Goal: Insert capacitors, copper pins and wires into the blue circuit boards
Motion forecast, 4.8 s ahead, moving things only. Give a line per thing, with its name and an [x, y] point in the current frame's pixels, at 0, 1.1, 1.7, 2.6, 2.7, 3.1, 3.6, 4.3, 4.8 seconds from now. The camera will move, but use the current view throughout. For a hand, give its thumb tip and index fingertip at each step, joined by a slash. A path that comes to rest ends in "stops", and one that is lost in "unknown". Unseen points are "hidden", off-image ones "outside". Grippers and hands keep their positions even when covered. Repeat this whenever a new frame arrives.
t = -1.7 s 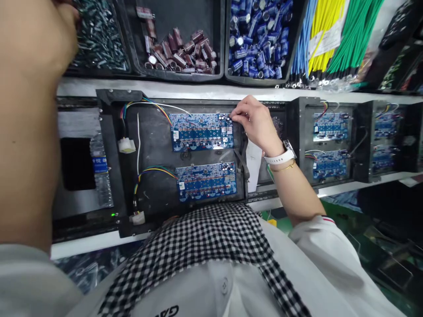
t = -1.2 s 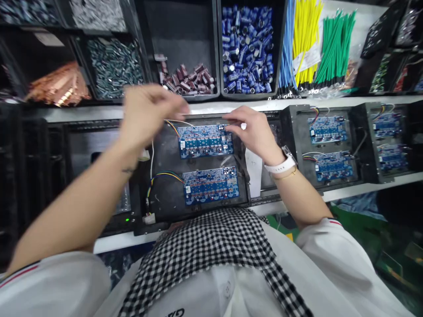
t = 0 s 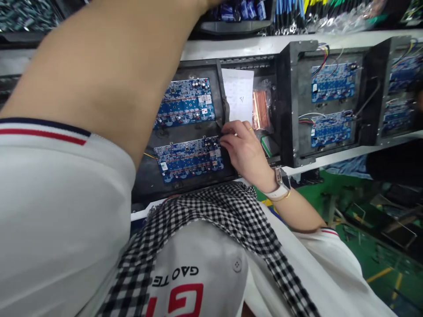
handful of blue capacitors: hidden hidden [182, 144] [181, 171] [181, 168] [188, 152] [190, 144] [190, 156] [188, 156]
right hand: [228, 142]/[217, 147] [224, 142]/[217, 148] [207, 158]/[178, 144] [196, 103]/[185, 101] [196, 103]/[183, 99] [206, 103]/[198, 101] [198, 102]/[200, 100] [202, 113]/[203, 113] [196, 113]/[205, 116]

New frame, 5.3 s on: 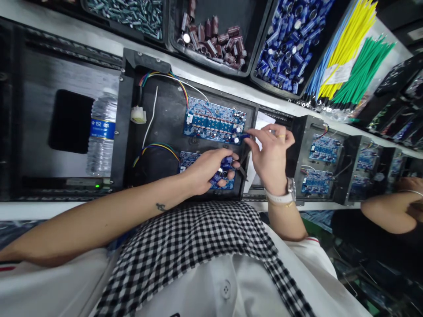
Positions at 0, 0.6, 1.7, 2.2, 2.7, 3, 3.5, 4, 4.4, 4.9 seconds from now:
handful of blue capacitors: [222, 170] [221, 167] [215, 190] [209, 193] [209, 193] [206, 197] [210, 223] [203, 218] [211, 220] [207, 224]
blue capacitor: hidden hidden [248, 152] [246, 141] [243, 142] stops
left hand: [234, 153]/[238, 157] [229, 151]/[235, 159] [230, 174]/[235, 178] [219, 175]/[228, 180] [217, 170]/[224, 182] [221, 179]/[219, 183] [222, 216]/[233, 213] [219, 197]/[226, 202] [225, 210]/[234, 213] [222, 210]/[228, 208]
right hand: [247, 141]/[242, 137] [244, 136]/[241, 133] [246, 156]/[248, 151] [247, 143]/[249, 141] [242, 145]/[243, 142] [237, 161]/[234, 153] [236, 183]/[227, 177] [232, 192]/[220, 185] [233, 199]/[227, 194] [230, 196]/[227, 187]

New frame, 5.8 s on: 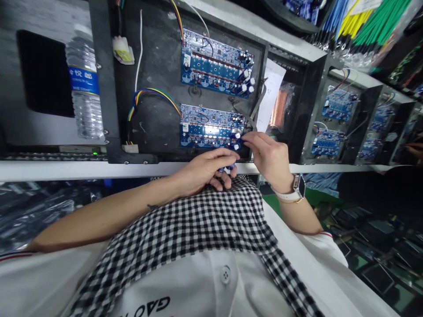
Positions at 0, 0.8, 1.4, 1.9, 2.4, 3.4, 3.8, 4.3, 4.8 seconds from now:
handful of brown capacitors: hidden hidden hidden hidden hidden [183, 125] [181, 115] [183, 118] [178, 125]
blue capacitor: hidden [242, 154] [248, 143] [249, 146] [243, 146] hidden hidden hidden hidden
left hand: [237, 159]/[239, 161] [246, 139]/[241, 155] unknown
right hand: [250, 142]/[241, 139] [249, 153]/[249, 140] [253, 150]/[250, 145] [251, 150]/[249, 146] [244, 153]/[238, 148] [229, 76]/[221, 79] [227, 77]/[220, 80] [225, 83]/[213, 79] [208, 74]/[202, 72]

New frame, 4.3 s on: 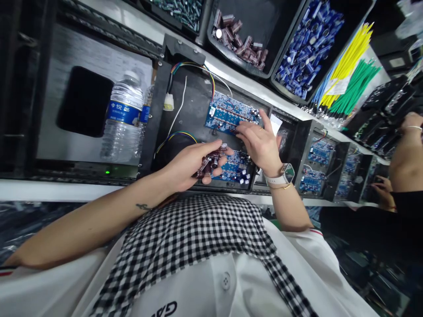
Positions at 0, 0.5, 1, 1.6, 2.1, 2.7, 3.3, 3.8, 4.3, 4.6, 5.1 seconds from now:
handful of brown capacitors: [211, 163] [205, 166] [197, 168] [194, 162] [190, 165] [185, 172] [209, 215] [201, 218] [188, 220] [190, 212] [196, 211]
left hand: [224, 141]/[233, 155] [219, 146]/[228, 148] [213, 147]/[207, 155] [204, 144]/[208, 137] [202, 149]/[209, 152] [201, 148]/[200, 158] [221, 203]/[226, 207] [214, 203]/[221, 198] [202, 204]/[212, 200] [200, 204]/[211, 201] [201, 197]/[210, 203]
right hand: [241, 135]/[233, 130] [230, 127]/[225, 123] [228, 129]/[222, 125] [211, 137]/[204, 130] [212, 124]/[206, 122] [208, 140]/[201, 130] [233, 183]/[226, 179] [221, 199]/[216, 190] [220, 181]/[215, 177] [220, 182]/[213, 177] [221, 183]/[212, 180]

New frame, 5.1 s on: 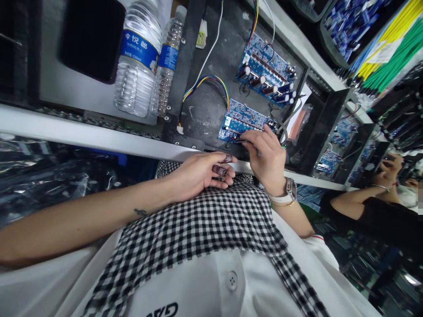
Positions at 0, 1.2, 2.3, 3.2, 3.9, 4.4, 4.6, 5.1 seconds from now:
yellow wire: hidden hidden hidden hidden hidden outside [408, 42] [411, 46]
left hand: [227, 157]/[237, 163] [225, 155]/[233, 166] [222, 147]/[225, 168] [222, 112]/[213, 117] [404, 7]/[384, 15] [381, 44]/[364, 52] [382, 51]/[375, 51] outside
right hand: [250, 143]/[239, 140] [249, 144]/[237, 139] [237, 158]/[229, 146] [224, 144]/[219, 139] [376, 69]/[366, 69] [384, 63]/[375, 64] [374, 72]/[372, 73] [377, 72]/[375, 74]

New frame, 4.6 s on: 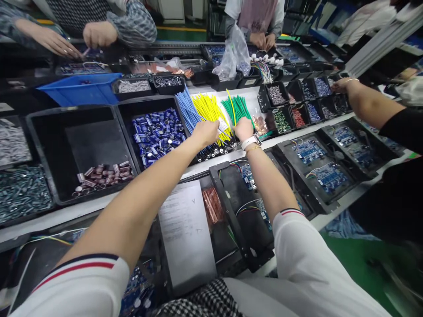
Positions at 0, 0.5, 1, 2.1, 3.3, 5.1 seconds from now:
yellow wire: [232, 107] [233, 110] [192, 126] [52, 236] [62, 274] [40, 305]
green wire: hidden hidden [162, 125] [13, 293] [56, 278] [35, 304]
light blue wire: hidden [184, 108] [124, 114] outside [65, 259] [29, 309]
left hand: [216, 130]/[216, 129] [197, 126]/[201, 122] [142, 159]/[143, 164] outside/[11, 292] outside/[43, 293] outside
right hand: [236, 127]/[238, 126] [234, 130]/[238, 128] [139, 172]/[151, 171] [62, 264]/[81, 267] [84, 254]/[99, 252] [109, 249]/[113, 242]

